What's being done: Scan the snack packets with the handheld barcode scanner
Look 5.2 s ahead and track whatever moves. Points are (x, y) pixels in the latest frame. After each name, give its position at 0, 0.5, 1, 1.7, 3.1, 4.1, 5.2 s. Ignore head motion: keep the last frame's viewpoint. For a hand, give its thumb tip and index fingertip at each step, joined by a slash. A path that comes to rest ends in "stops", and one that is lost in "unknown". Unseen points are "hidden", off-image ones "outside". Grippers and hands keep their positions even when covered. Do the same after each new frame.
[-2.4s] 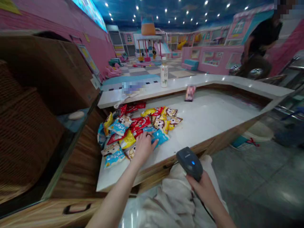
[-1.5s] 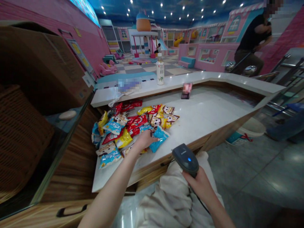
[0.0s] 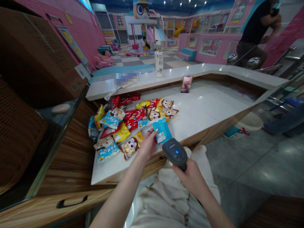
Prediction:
handheld barcode scanner: (175, 154) (177, 154) (191, 154) (195, 154) (189, 154) (180, 150) (200, 152)
blue snack packet: (162, 130) (161, 130) (182, 125) (198, 114) stops
yellow cartoon snack packet: (170, 113) (170, 113) (170, 113) (171, 113) (160, 126) (160, 132) (192, 124)
left hand: (159, 130)/(159, 127) (159, 129)/(158, 127) (182, 123)/(181, 124) (177, 116)/(175, 107) (156, 128)/(155, 126) (161, 134)/(158, 130) (184, 128)/(191, 122)
right hand: (173, 165)/(172, 163) (175, 164)/(173, 162) (185, 165)/(187, 170) (190, 165)/(192, 171) (183, 166)/(186, 172) (177, 160)/(175, 160) (193, 162)/(194, 167)

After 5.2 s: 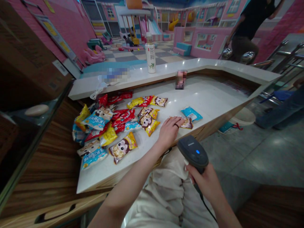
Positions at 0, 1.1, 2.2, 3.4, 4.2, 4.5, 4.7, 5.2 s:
handheld barcode scanner: (193, 153) (183, 154) (180, 155) (179, 155) (195, 154) (195, 152) (193, 151) (192, 152)
yellow cartoon snack packet: (185, 123) (186, 114) stops
yellow cartoon snack packet: (149, 124) (149, 124) (148, 134) (154, 128) (185, 107) (183, 104) stops
left hand: (178, 128)/(185, 120) (154, 131)/(149, 118) (150, 132)/(149, 130) (151, 127)/(151, 124) (192, 118)/(189, 107) (190, 113)/(187, 101) (177, 106)/(174, 96) (162, 110)/(160, 101)
right hand: (186, 164)/(187, 169) (178, 167)/(180, 173) (175, 169)/(179, 175) (176, 168)/(176, 169) (189, 165)/(193, 173) (189, 162)/(193, 170) (188, 161)/(191, 169) (187, 162)/(190, 170)

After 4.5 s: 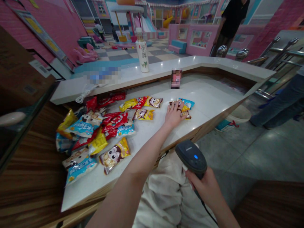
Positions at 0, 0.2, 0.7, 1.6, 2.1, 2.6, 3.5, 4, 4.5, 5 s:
handheld barcode scanner: (192, 158) (190, 158) (189, 159) (182, 163) (176, 164) (173, 162) (179, 163) (185, 161) (183, 163) (182, 165)
yellow cartoon snack packet: (154, 102) (154, 102) (152, 105) (146, 131) (149, 143) (150, 145) (153, 132) (173, 107) (167, 110) (167, 110)
yellow cartoon snack packet: (143, 115) (143, 115) (143, 115) (143, 115) (143, 115) (143, 115) (143, 115) (143, 115) (136, 123) (142, 125)
left hand: (186, 115)/(183, 102) (173, 108)/(169, 97) (157, 112)/(154, 103) (138, 128)/(139, 126) (143, 140)/(145, 137) (145, 142)/(146, 136) (147, 131)/(149, 125) (177, 108)/(173, 102) (152, 128)/(150, 114) (145, 128)/(146, 118)
right hand: (186, 170)/(191, 179) (184, 170)/(188, 178) (183, 170)/(187, 179) (178, 178)/(180, 184) (173, 178)/(172, 179) (170, 178)/(167, 174) (175, 177)/(174, 176) (179, 174)/(180, 177) (178, 179)/(180, 182) (177, 180)/(179, 183)

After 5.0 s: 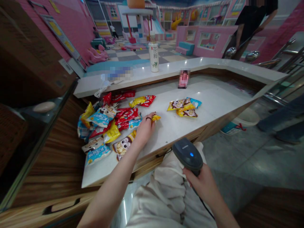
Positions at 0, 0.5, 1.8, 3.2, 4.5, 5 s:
handheld barcode scanner: (188, 156) (186, 155) (179, 155) (184, 152) (164, 155) (162, 157)
yellow cartoon snack packet: (152, 118) (156, 130) (155, 129) (168, 107) stops
yellow cartoon snack packet: (123, 146) (123, 146) (123, 146) (125, 145) (150, 133) (151, 132)
left hand: (154, 122)/(155, 113) (147, 128)/(149, 127) (152, 130)/(151, 128) (143, 147)/(139, 132) (147, 132)/(148, 130) (146, 132)/(150, 128)
right hand: (183, 168)/(184, 171) (182, 167)/(182, 169) (176, 168)/(174, 168) (179, 164)/(182, 169) (163, 167)/(161, 166) (160, 168)/(159, 164)

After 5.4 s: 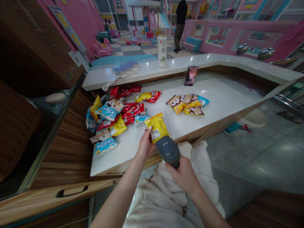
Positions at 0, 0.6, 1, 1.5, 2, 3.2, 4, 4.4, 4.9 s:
handheld barcode scanner: (168, 151) (171, 151) (168, 150) (169, 150) (175, 150) (185, 147) (187, 150) (186, 150) (182, 148)
yellow cartoon snack packet: (157, 128) (156, 127) (156, 127) (156, 128) (159, 126) (188, 94) stops
red snack packet: (154, 96) (154, 96) (154, 96) (154, 96) (154, 96) (156, 94) (159, 112) (160, 124) (159, 127)
left hand: (152, 127)/(157, 124) (153, 128)/(154, 126) (150, 126)/(157, 125) (152, 126)/(158, 123) (154, 125)/(156, 122) (159, 99)/(156, 92) (158, 119)/(159, 110) (153, 124)/(155, 122) (157, 126)/(156, 123)
right hand: (166, 162)/(166, 161) (169, 162)/(168, 160) (166, 161)/(165, 160) (167, 162)/(166, 161) (173, 161)/(171, 158) (182, 157)/(181, 158) (183, 161)/(183, 164) (182, 161)/(183, 164) (178, 159)/(177, 157)

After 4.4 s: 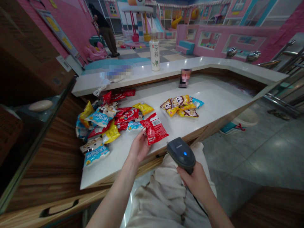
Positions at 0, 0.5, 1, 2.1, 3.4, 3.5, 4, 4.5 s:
handheld barcode scanner: (181, 155) (177, 153) (175, 153) (184, 152) (183, 152) stops
red snack packet: (154, 129) (154, 132) (154, 133) (179, 125) (177, 115) stops
yellow snack packet: (144, 108) (144, 108) (144, 108) (144, 108) (148, 110) (149, 111) (156, 110) (159, 128)
left hand: (147, 129)/(150, 127) (152, 131)/(150, 128) (153, 133)/(152, 129) (173, 128)/(181, 121) (148, 108)/(142, 104) (149, 109)/(142, 105) (157, 112)/(152, 108) (158, 129)/(155, 126)
right hand: (178, 167)/(179, 171) (174, 165)/(172, 163) (172, 164)/(169, 160) (180, 165)/(181, 168) (180, 164)/(179, 165) (179, 163)/(180, 166) (179, 164)/(179, 167) (177, 164)/(177, 167)

